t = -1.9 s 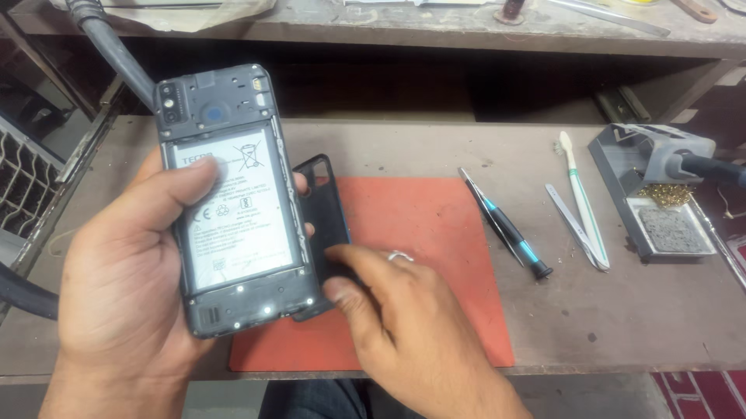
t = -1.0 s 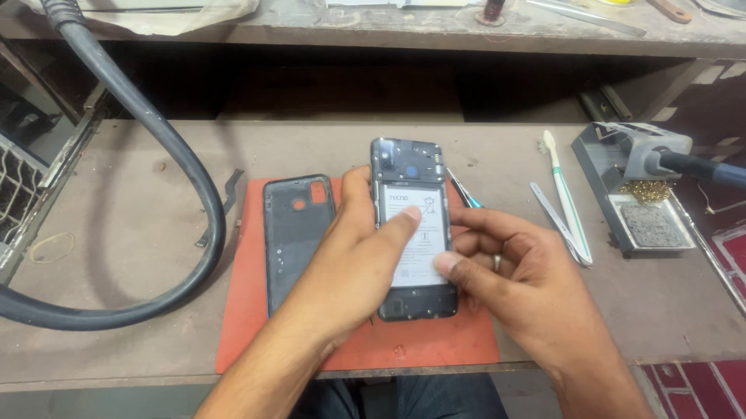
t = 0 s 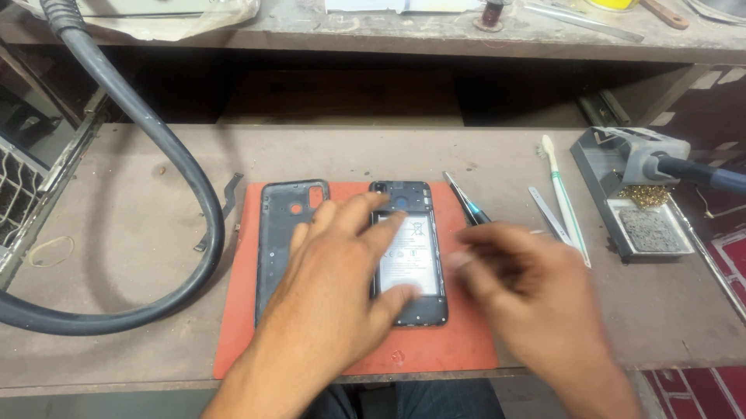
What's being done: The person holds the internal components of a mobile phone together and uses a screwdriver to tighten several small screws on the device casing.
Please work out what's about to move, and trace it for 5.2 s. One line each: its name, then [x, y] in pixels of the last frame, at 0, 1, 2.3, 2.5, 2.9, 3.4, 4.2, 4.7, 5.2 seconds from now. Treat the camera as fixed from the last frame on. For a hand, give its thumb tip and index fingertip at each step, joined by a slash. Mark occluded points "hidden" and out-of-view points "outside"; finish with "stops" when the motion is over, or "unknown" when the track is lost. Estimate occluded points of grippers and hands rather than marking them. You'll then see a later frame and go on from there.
smartphone with exposed battery: [409, 253] [405, 252] [409, 250] [405, 254] [401, 257] [392, 257] [391, 250] [391, 250] [399, 244]
dark phone back cover: [289, 250] [289, 250] [289, 250] [289, 250] [266, 251] [262, 232] [270, 243] stops
black and teal screwdriver: [480, 216] [510, 168] [459, 152] [460, 153] [488, 158] [502, 177] [497, 199] [488, 207] [471, 217]
left hand: [413, 293]/[404, 208] [423, 321]/[400, 242] [451, 308]/[390, 259] [432, 314]/[388, 245] [365, 312]/[396, 230] [330, 305]/[383, 231] [281, 320]/[271, 302] [351, 299]/[348, 267] [391, 268]/[394, 253]
right hand: [457, 258]/[456, 238] [507, 179]/[510, 160] [452, 168]/[488, 109] [455, 165]/[493, 104] [488, 175]/[529, 106] [498, 200]/[543, 126] [497, 223]/[542, 149] [489, 238]/[523, 161] [474, 246]/[503, 167]

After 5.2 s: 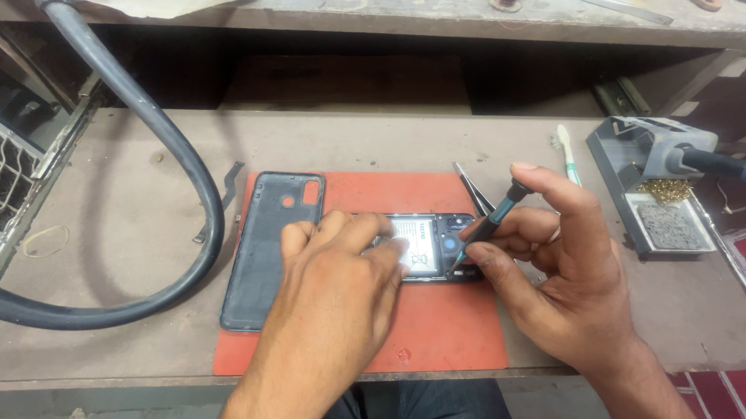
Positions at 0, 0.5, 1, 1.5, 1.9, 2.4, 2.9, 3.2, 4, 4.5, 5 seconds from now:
black and teal screwdriver: [488, 226] [482, 228] [477, 225] [470, 222] [464, 226] [478, 229] [479, 227] [489, 228] [482, 230] stops
left hand: [397, 272]/[400, 255] [398, 268]/[401, 248] [401, 265]/[409, 249] [405, 259]/[413, 241] [405, 259]/[413, 245] [405, 260]/[414, 246] [404, 261]/[412, 243] [404, 259]/[412, 245] [405, 261]/[413, 246] stops
right hand: [486, 249]/[519, 167] [482, 258]/[506, 179] [470, 244]/[497, 182] [462, 232]/[484, 183] [471, 230]/[471, 187] [487, 227]/[498, 187] [486, 229]/[504, 182] [487, 232]/[517, 183] [485, 236]/[509, 181] [483, 235]/[505, 182] [487, 238]/[510, 188]

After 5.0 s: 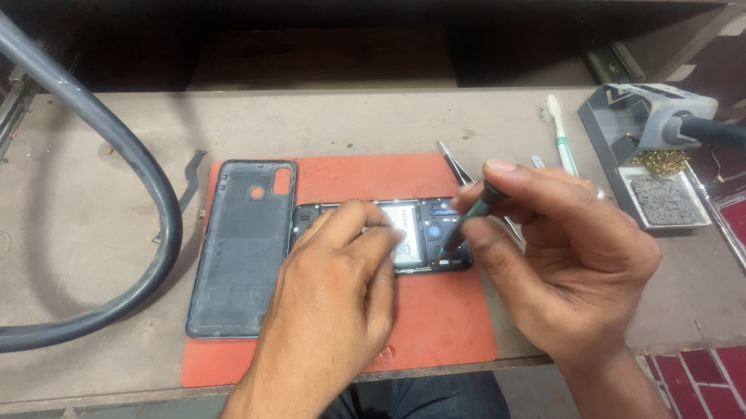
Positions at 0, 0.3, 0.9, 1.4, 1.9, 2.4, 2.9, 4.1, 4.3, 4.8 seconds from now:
black and teal screwdriver: [470, 219] [473, 220] [477, 215] [485, 216] [484, 214] [485, 215] [486, 212] [486, 215] [483, 214] [484, 221]
right hand: [477, 227]/[502, 170] [485, 220]/[504, 168] [485, 217]/[512, 166] [489, 212]/[522, 166] [476, 216]/[521, 167] [477, 216]/[523, 165] [475, 210]/[523, 160] [490, 210]/[526, 157] [477, 218]/[518, 161] [479, 223]/[517, 172]

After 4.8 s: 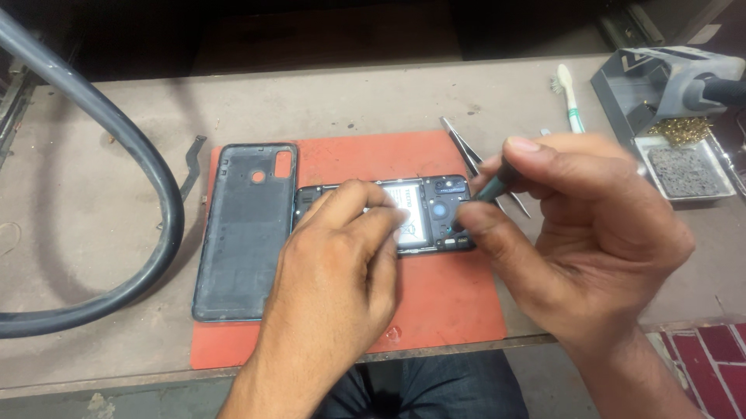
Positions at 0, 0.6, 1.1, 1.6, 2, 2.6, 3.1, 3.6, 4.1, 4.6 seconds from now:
black and teal screwdriver: [483, 199] [488, 195] [485, 192] [487, 195] [484, 192] [480, 187] [483, 187] [520, 167] [517, 170] [509, 180]
right hand: [478, 202]/[515, 145] [488, 195]/[526, 142] [487, 193]/[521, 132] [492, 194]/[532, 148] [495, 192]/[525, 136] [472, 194]/[513, 128] [481, 186]/[524, 121] [524, 163]/[574, 107] [515, 167]/[563, 113] [508, 177]/[551, 127]

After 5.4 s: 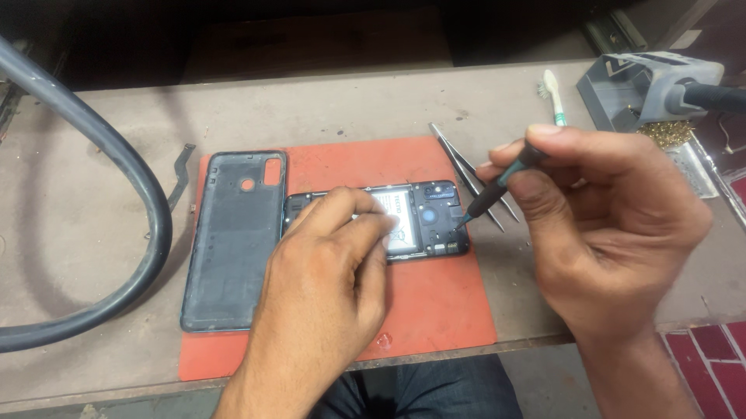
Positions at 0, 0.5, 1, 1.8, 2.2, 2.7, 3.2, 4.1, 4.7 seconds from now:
right hand: [514, 172]/[542, 138] [510, 169]/[543, 135] [508, 168]/[544, 131] [493, 185]/[542, 135] [514, 173]/[559, 134] [513, 171]/[558, 137] [501, 185]/[547, 136] [522, 173]/[562, 139] [505, 177]/[551, 131]

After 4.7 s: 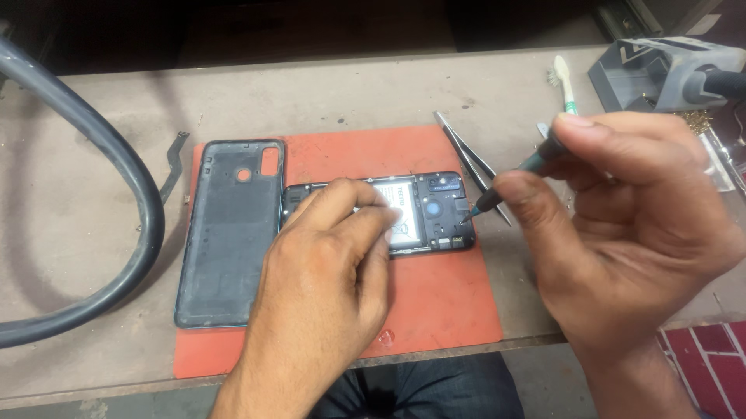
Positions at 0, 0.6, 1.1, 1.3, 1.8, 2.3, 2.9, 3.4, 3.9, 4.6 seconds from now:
black and teal screwdriver: [513, 179] [521, 178] [513, 175] [507, 174] [515, 171] [515, 174] [518, 175] [525, 165] [529, 181] [527, 185]
right hand: [515, 171]/[568, 122] [536, 158]/[577, 128] [522, 157]/[564, 120] [521, 168]/[558, 124] [508, 166]/[566, 112] [518, 173]/[562, 117] [526, 172]/[572, 120] [522, 167]/[585, 103] [529, 171]/[580, 122] [521, 178]/[583, 129]

